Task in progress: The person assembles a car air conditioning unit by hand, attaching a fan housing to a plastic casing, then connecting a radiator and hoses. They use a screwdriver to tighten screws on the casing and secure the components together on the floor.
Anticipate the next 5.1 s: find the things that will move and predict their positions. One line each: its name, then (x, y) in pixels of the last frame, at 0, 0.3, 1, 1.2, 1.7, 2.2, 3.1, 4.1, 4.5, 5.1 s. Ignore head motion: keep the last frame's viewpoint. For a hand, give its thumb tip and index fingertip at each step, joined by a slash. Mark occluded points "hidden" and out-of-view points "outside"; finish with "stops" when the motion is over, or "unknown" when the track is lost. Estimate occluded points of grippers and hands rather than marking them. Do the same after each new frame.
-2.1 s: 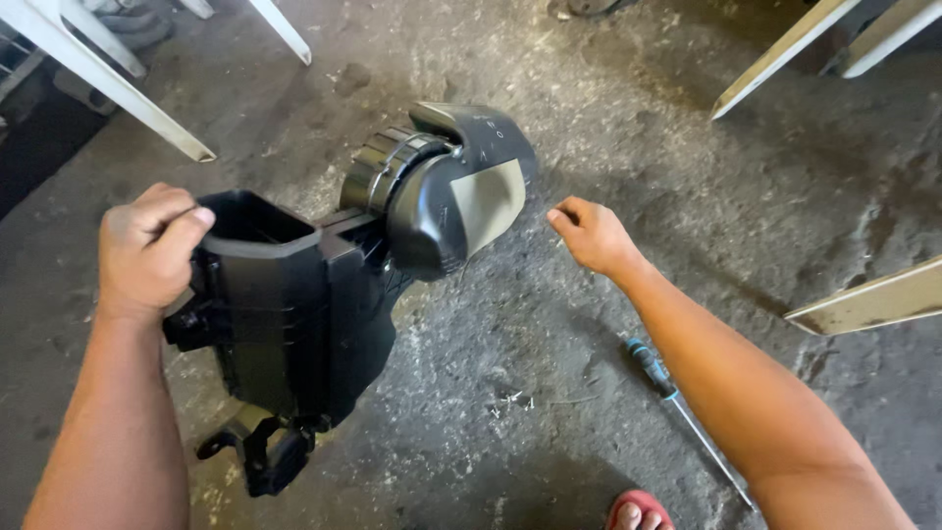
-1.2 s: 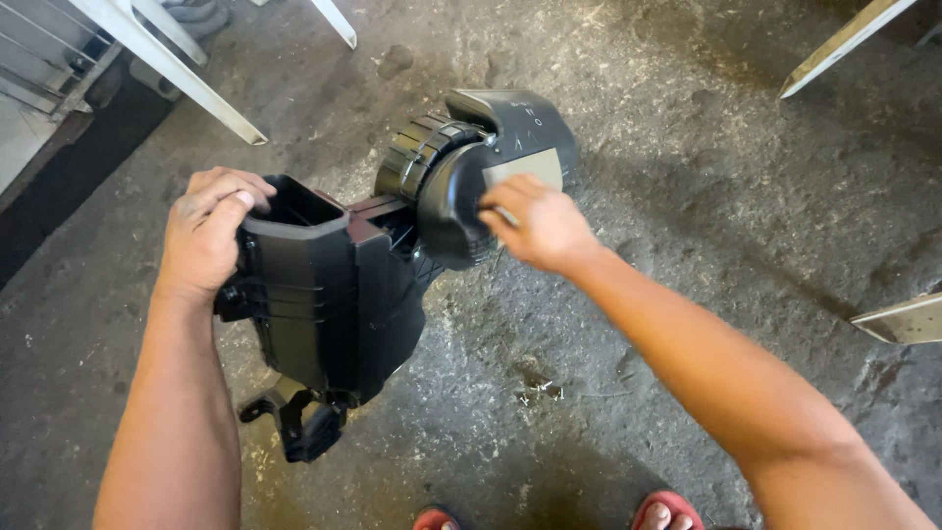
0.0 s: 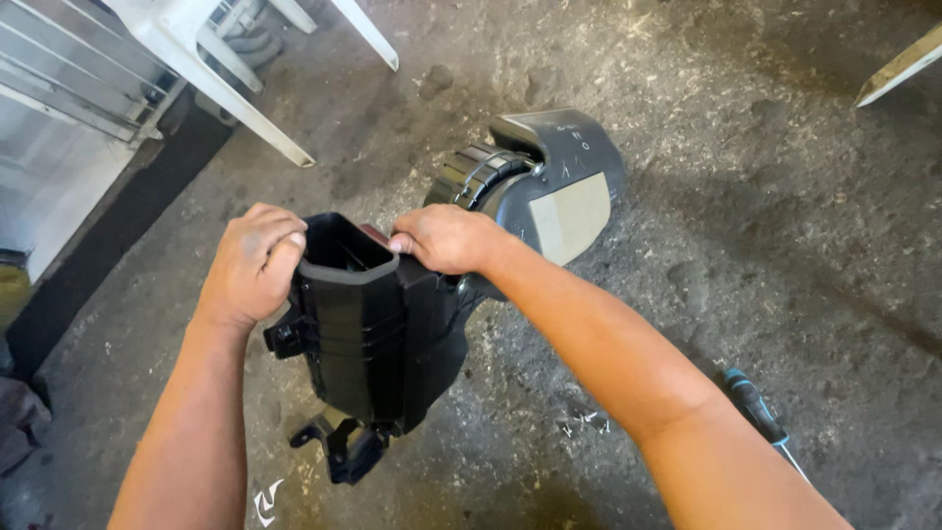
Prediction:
black plastic air conditioning blower unit: (434, 294) (436, 291) (434, 291) (433, 290) (429, 289) (432, 296) (446, 302) (466, 267) (473, 313) (523, 349)
left hand: (297, 243)/(304, 236) (288, 239)/(293, 231) (285, 229)/(290, 229) (284, 232)/(291, 230) (285, 223)/(289, 224) (294, 232)/(290, 239) (337, 269)/(312, 281) (483, 300)/(452, 317) (521, 393)/(503, 401) outside/(603, 528)
right hand: (389, 244)/(404, 242) (392, 231)/(407, 239) (438, 273)/(421, 240) (431, 255)/(423, 239) (430, 250)/(424, 232) (414, 257)/(410, 235) (482, 231)/(467, 197) (511, 201)/(517, 194) (483, 190)/(498, 182) (649, 261)/(607, 273)

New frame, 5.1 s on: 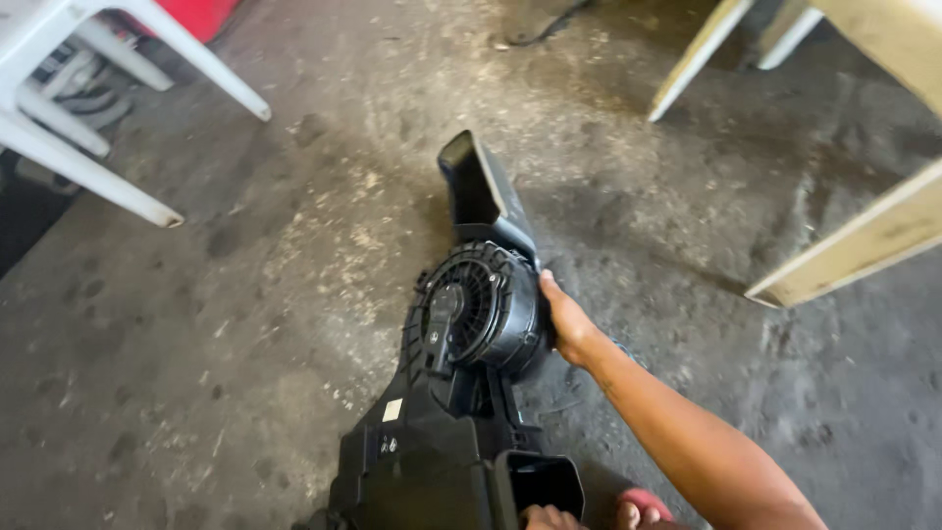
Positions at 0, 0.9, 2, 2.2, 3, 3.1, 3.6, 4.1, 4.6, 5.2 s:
black plastic air conditioning blower unit: (456, 375) (472, 389) (483, 367) (487, 365) (468, 384) (471, 388) (445, 431) (469, 425) (468, 430) (471, 414)
left hand: outside/(561, 527) outside (512, 259)/(460, 282) (510, 264)/(471, 274) (429, 268)/(411, 270) (422, 269)/(413, 276) (422, 270)/(432, 316) (436, 348)/(430, 354) (443, 352)/(425, 370) (432, 363)/(417, 377)
right hand: (545, 273)/(515, 290) (536, 269)/(535, 278) (550, 274)/(538, 268) (549, 285)/(539, 280) (552, 285)/(542, 291) (549, 282)/(539, 290) (403, 349)/(423, 308) (403, 327)/(426, 321) (400, 332)/(421, 326) (465, 339)/(456, 327)

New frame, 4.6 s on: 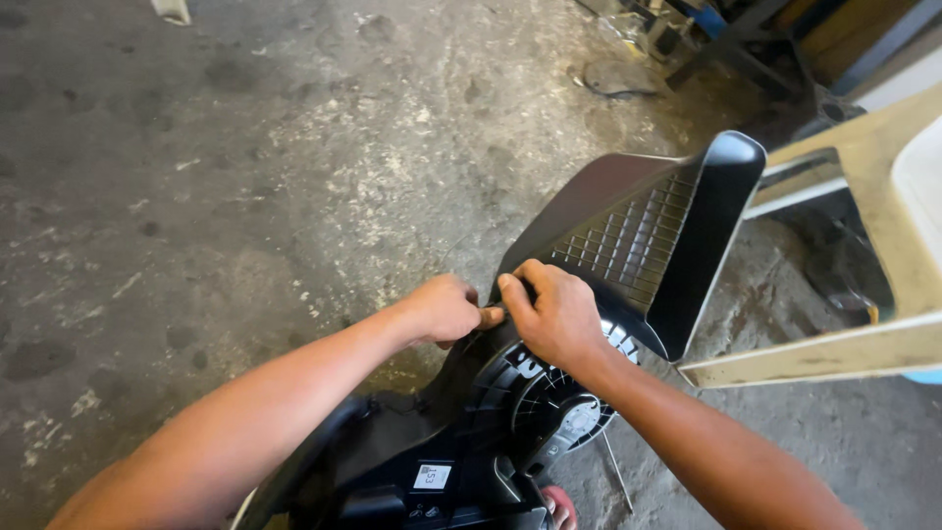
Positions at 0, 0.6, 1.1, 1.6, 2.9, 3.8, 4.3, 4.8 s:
black plastic air conditioning blower unit: (523, 397) (525, 383) (532, 395) (532, 397) (531, 388) (471, 382) (463, 390) (450, 347)
left hand: (504, 317)/(468, 330) (490, 324)/(458, 334) (496, 337)/(457, 347) (500, 342)/(459, 350) (493, 334)/(471, 339) (401, 384)/(368, 367) outside/(389, 410) (362, 443)/(342, 375)
right hand: (506, 280)/(515, 283) (554, 310)/(541, 297) (546, 320)/(535, 303) (548, 323)/(531, 304) (552, 323)/(537, 304) (509, 403)/(486, 371) (519, 387)/(495, 366) (512, 331)/(480, 312)

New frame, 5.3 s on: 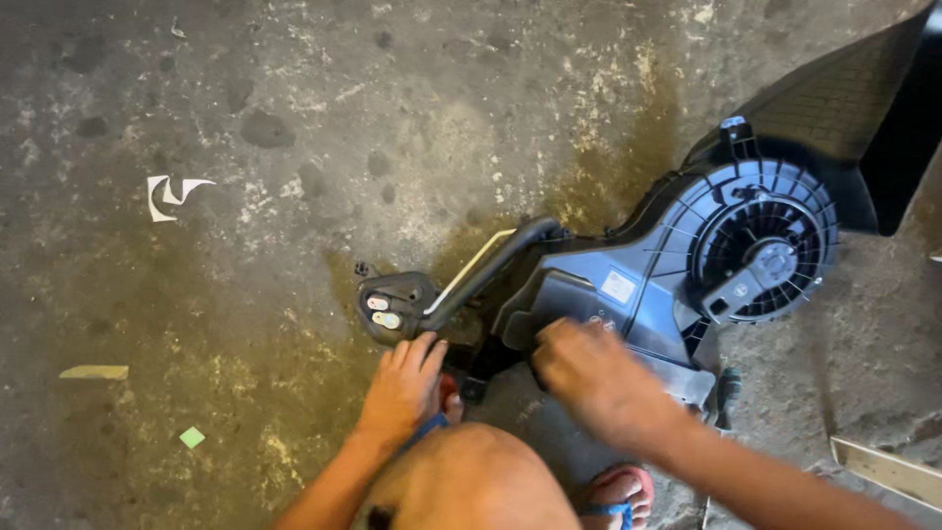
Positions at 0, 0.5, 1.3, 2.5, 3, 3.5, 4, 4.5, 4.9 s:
black plastic air conditioning blower unit: (655, 280) (652, 280) (667, 280) (687, 295) (684, 298) (742, 252) (737, 256) (729, 250) (726, 251)
screwdriver with teal and black handle: (726, 405) (726, 405) (726, 405) (726, 405) (726, 405) (904, 448) (837, 381) (577, 402) (564, 389)
left hand: (436, 379)/(441, 340) (438, 352)/(435, 337) (483, 293)/(482, 310) (489, 304)/(472, 339) (506, 340)/(508, 334) (575, 266)/(569, 261) (568, 261)/(545, 282) (570, 267)/(546, 288) (567, 271)/(547, 291)
right hand: (567, 393)/(544, 355) (486, 381)/(470, 348) (497, 395)/(488, 371) (530, 424)/(516, 403) (740, 448)/(765, 436) (897, 442)/(897, 454) (854, 406)/(824, 376) (568, 404)/(572, 362) (559, 390)/(562, 352)

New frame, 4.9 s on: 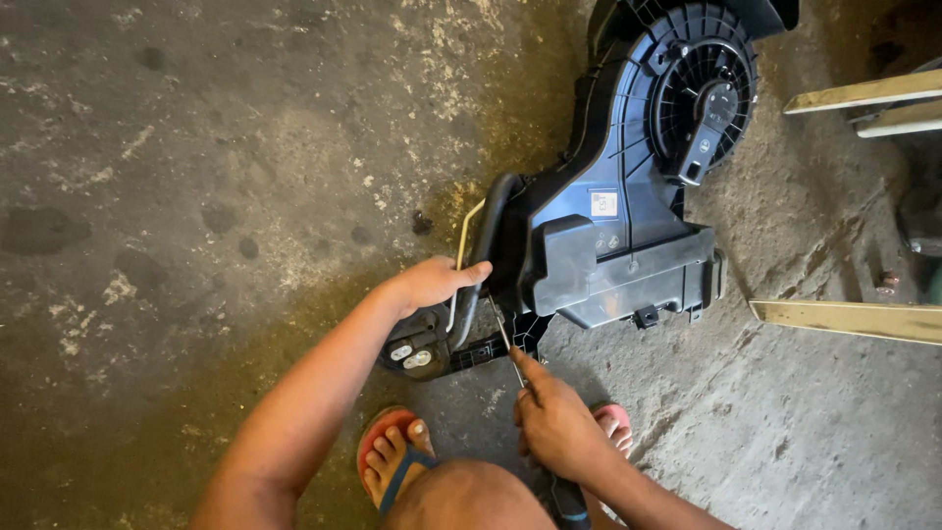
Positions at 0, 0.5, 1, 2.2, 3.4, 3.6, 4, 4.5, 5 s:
black plastic air conditioning blower unit: (621, 194) (628, 198) (629, 193) (628, 181) (631, 187) (628, 192) (631, 199) (620, 219) (634, 197)
screwdriver with teal and black handle: (533, 400) (607, 290) (513, 243) (598, 203) (624, 230) (601, 256) (643, 282) (676, 422) (673, 482)
left hand: (487, 268)/(475, 294) (491, 270)/(475, 296) (473, 283)/(470, 296) (496, 274)/(463, 299) (494, 275)/(472, 295) (496, 276)/(463, 294) (504, 277)/(459, 296) (484, 366)/(484, 354) (467, 354)/(465, 347)
right hand: (527, 395)/(514, 353) (576, 318)/(557, 288) (499, 304)/(514, 278) (554, 250)/(554, 256) (554, 281)/(565, 283) (538, 294)/(551, 291) (574, 314)/(553, 293) (684, 426)/(676, 421) (640, 378)/(611, 359)

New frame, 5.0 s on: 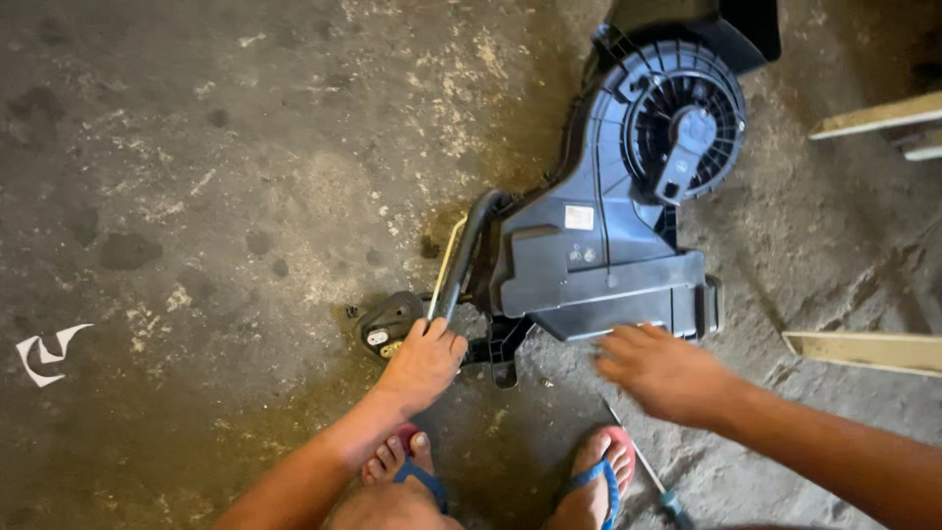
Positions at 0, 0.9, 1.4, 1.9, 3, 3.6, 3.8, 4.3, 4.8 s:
black plastic air conditioning blower unit: (611, 206) (603, 197) (608, 187) (600, 137) (636, 155) (621, 189) (612, 193) (600, 233) (592, 228)
left hand: (456, 360)/(454, 353) (456, 363)/(452, 344) (460, 376)/(452, 348) (467, 323)/(463, 314) (574, 254)/(579, 148) (472, 256)/(489, 220) (417, 234)/(451, 222) (380, 356)/(404, 334) (400, 355)/(394, 324)
right hand: (628, 385)/(599, 366) (508, 397)/(517, 377) (501, 360)/(517, 370) (588, 271)/(586, 286) (592, 323)/(615, 339) (549, 368)/(577, 367) (536, 382)/(560, 372) (506, 415)/(526, 409) (520, 424)/(532, 415)

